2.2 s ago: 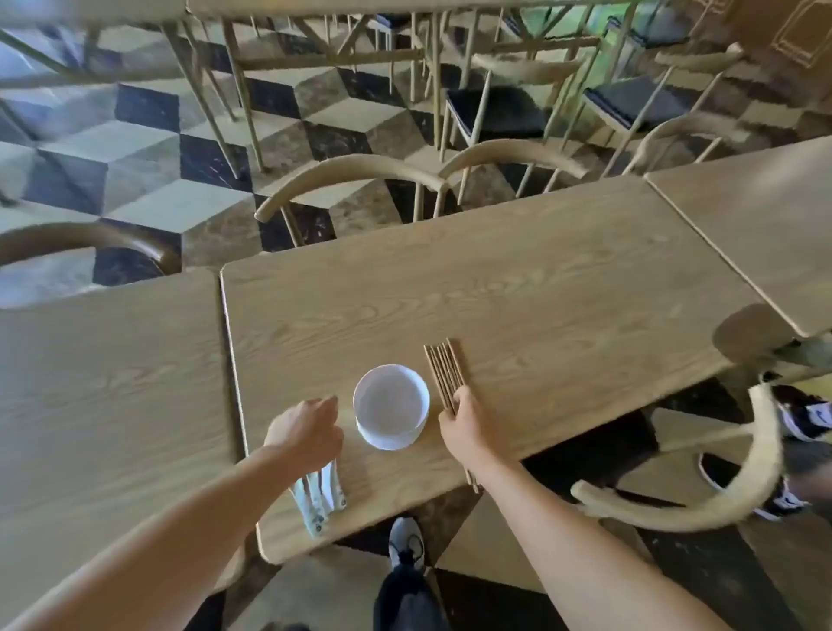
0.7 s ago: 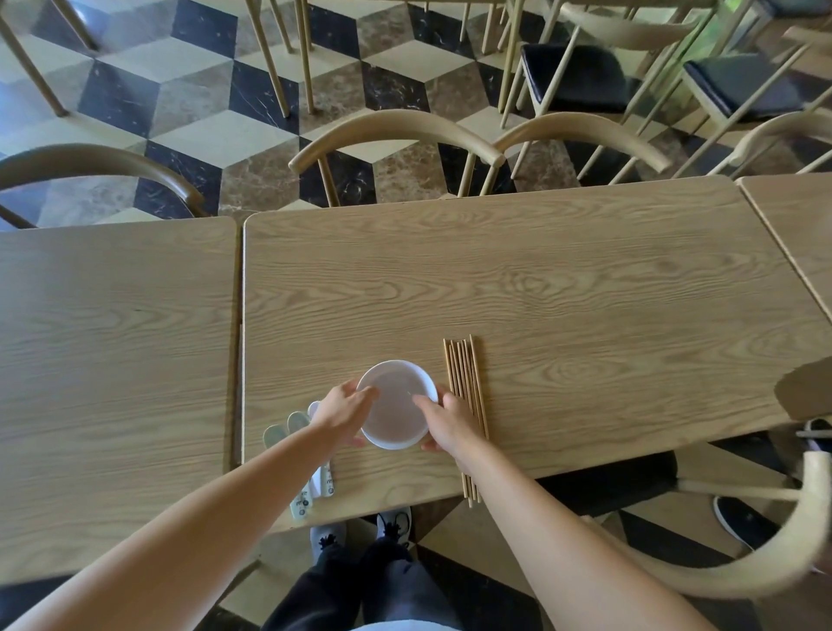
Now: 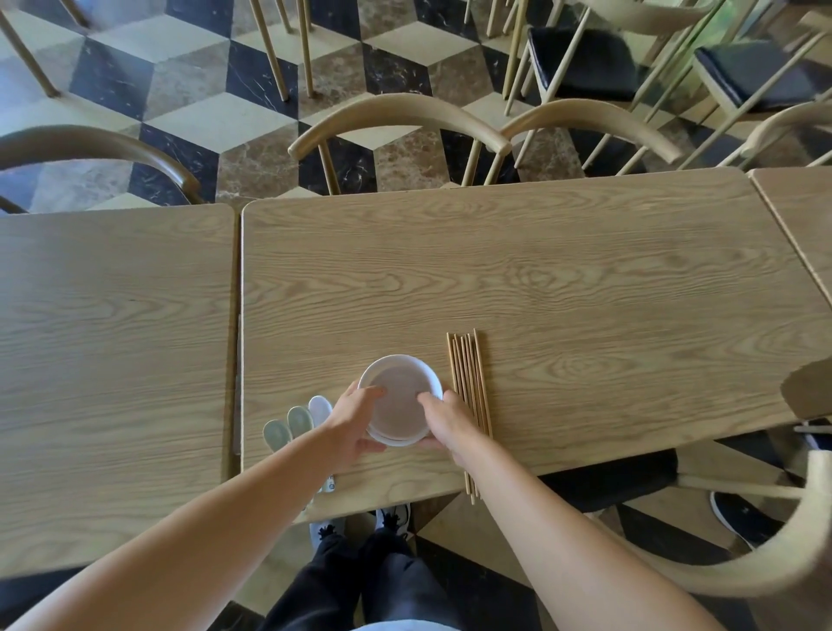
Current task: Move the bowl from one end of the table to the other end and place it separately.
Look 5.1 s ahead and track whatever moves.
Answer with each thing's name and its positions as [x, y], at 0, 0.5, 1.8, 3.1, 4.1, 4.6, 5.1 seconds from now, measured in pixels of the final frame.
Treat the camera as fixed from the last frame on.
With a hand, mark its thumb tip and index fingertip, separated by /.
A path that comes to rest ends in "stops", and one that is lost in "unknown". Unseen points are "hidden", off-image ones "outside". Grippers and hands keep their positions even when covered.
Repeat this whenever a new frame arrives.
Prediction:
white bowl: [399, 399] [396, 400] outside outside outside outside outside
left hand: [385, 390]/[388, 382] [385, 392]/[386, 382] outside outside outside outside outside
right hand: [421, 394]/[424, 391] [410, 398]/[419, 392] outside outside outside outside outside

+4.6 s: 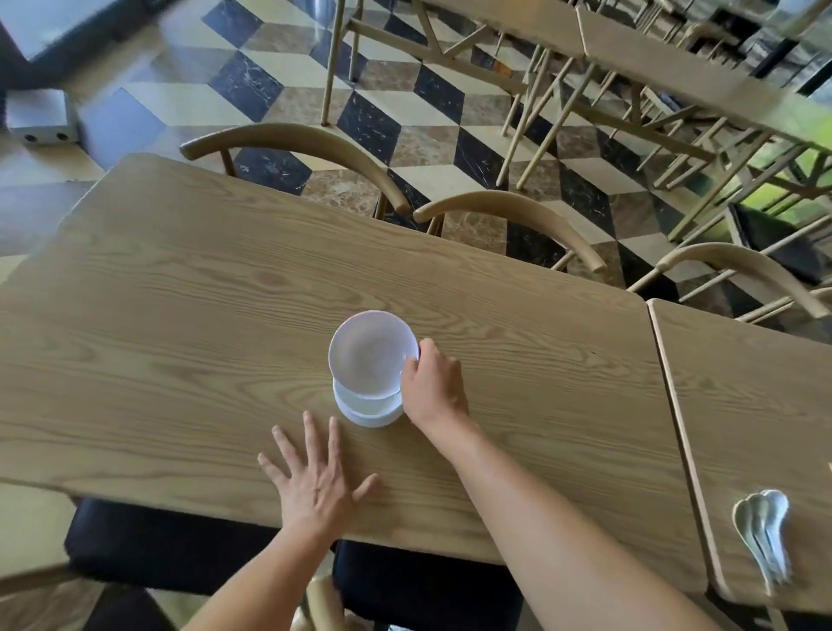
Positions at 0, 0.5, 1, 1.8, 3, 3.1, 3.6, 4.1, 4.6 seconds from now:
white bowl: [373, 354] [499, 448] [505, 507] [496, 517] [484, 480] [484, 471] [490, 468] [494, 471] [498, 474]
right hand: [414, 355]/[414, 366] [534, 468]/[527, 473] [541, 518]/[541, 527] [527, 535]/[527, 520] [507, 502]/[511, 494] [508, 494]/[512, 485] [516, 489]/[521, 482] [523, 491]/[521, 492] [524, 484]/[527, 491]

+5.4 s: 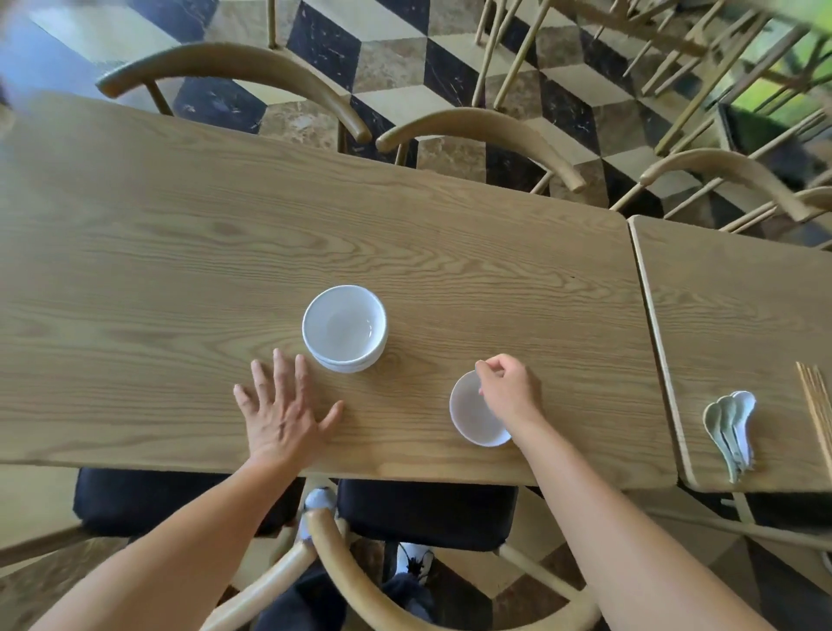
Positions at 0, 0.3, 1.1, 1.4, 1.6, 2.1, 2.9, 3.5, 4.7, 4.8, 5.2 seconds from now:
white bowl: [345, 325] [344, 323] [357, 306] [354, 319] [364, 311] [436, 249] [490, 194] stops
left hand: [340, 400]/[295, 357] [339, 384]/[294, 333] [309, 338]/[275, 295] [319, 309]/[280, 265] [331, 293]/[304, 246] [380, 243]/[353, 204] stops
right hand: [480, 361]/[477, 374] [372, 329]/[391, 336] [397, 309]/[401, 309] [393, 309]/[395, 313] [402, 305]/[404, 308] [464, 265]/[467, 259] [500, 223]/[497, 218] [478, 207]/[475, 208] [466, 196]/[467, 201] [464, 194]/[465, 201] [459, 208]/[455, 221]

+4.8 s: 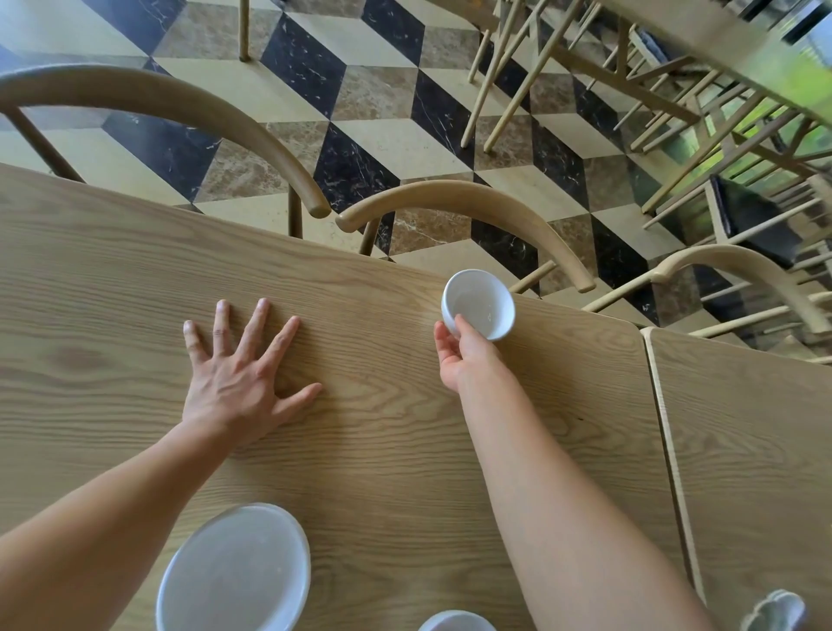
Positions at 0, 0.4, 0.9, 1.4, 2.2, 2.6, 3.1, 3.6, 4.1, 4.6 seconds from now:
white bowl: [234, 576] [234, 576] [234, 576] [256, 555] outside outside outside outside outside outside
left hand: [320, 382]/[291, 316] [321, 382]/[291, 315] [261, 417]/[252, 355] [132, 589]/[124, 506] outside outside outside outside outside outside
right hand: [449, 317]/[449, 326] [440, 340]/[434, 357] [276, 556]/[310, 549] [305, 581]/[316, 570] outside outside outside outside outside outside

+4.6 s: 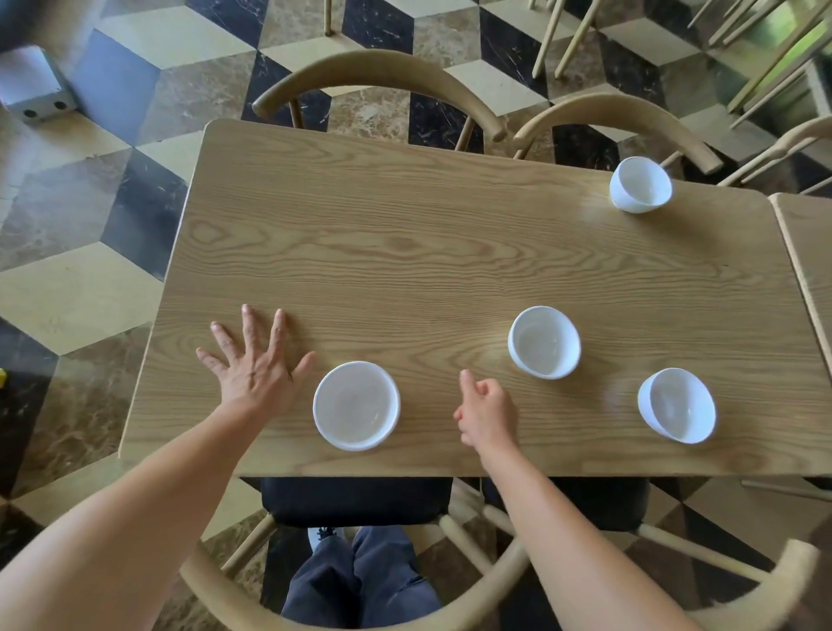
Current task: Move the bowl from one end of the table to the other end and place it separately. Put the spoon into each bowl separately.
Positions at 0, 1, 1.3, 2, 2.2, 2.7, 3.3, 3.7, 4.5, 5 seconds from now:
white bowl: [543, 342] [460, 280] [403, 234] [358, 157] [360, 146] stops
left hand: [315, 352]/[278, 314] [322, 327]/[284, 290] [321, 322]/[282, 283] [326, 274]/[288, 237] [326, 273]/[288, 239] [326, 275]/[289, 241] [325, 277]/[288, 241] [322, 319]/[303, 290] [499, 598]/[467, 557] outside
right hand: [465, 368]/[464, 399] [480, 312]/[476, 310] [426, 260]/[422, 260] [378, 180]/[369, 183] [375, 169]/[366, 173] [364, 158]/[354, 173] [398, 264]/[403, 258] [426, 336]/[431, 325] outside outside

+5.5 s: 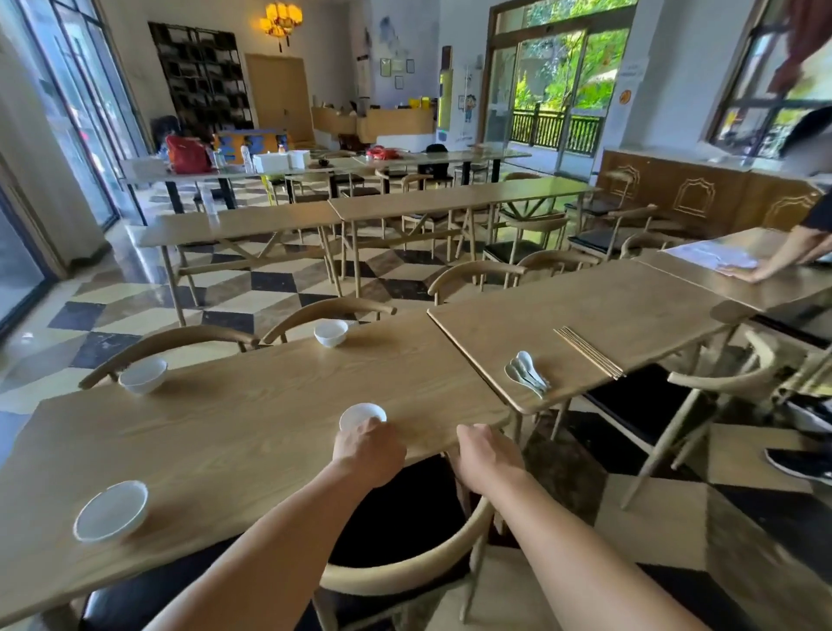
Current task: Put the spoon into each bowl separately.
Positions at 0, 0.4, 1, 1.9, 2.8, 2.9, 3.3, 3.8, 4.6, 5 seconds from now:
bunch of ceramic spoons: [526, 373] [526, 373] [526, 373] [534, 379] [495, 376] [486, 385] [448, 431] [418, 400] [374, 424] [328, 435]
pale green ceramic spoon: hidden hidden hidden hidden hidden hidden [460, 412] [429, 384] [428, 389] [393, 402]
left hand: [390, 440]/[390, 440] [520, 379]/[514, 385] [530, 367]/[524, 371] [530, 373]/[526, 365] [510, 361]/[509, 365] [497, 374]/[501, 372] [461, 420]/[460, 418] [436, 393]/[431, 389] [392, 412]/[385, 418] [338, 428]/[343, 425]
right hand: [468, 446]/[464, 445] [569, 396]/[571, 400] [561, 367]/[562, 368] [528, 368]/[525, 369] [495, 362]/[491, 367] [487, 373]/[485, 377] [457, 410]/[460, 411] [421, 384]/[435, 387] [430, 391]/[430, 393] [402, 404]/[399, 407]

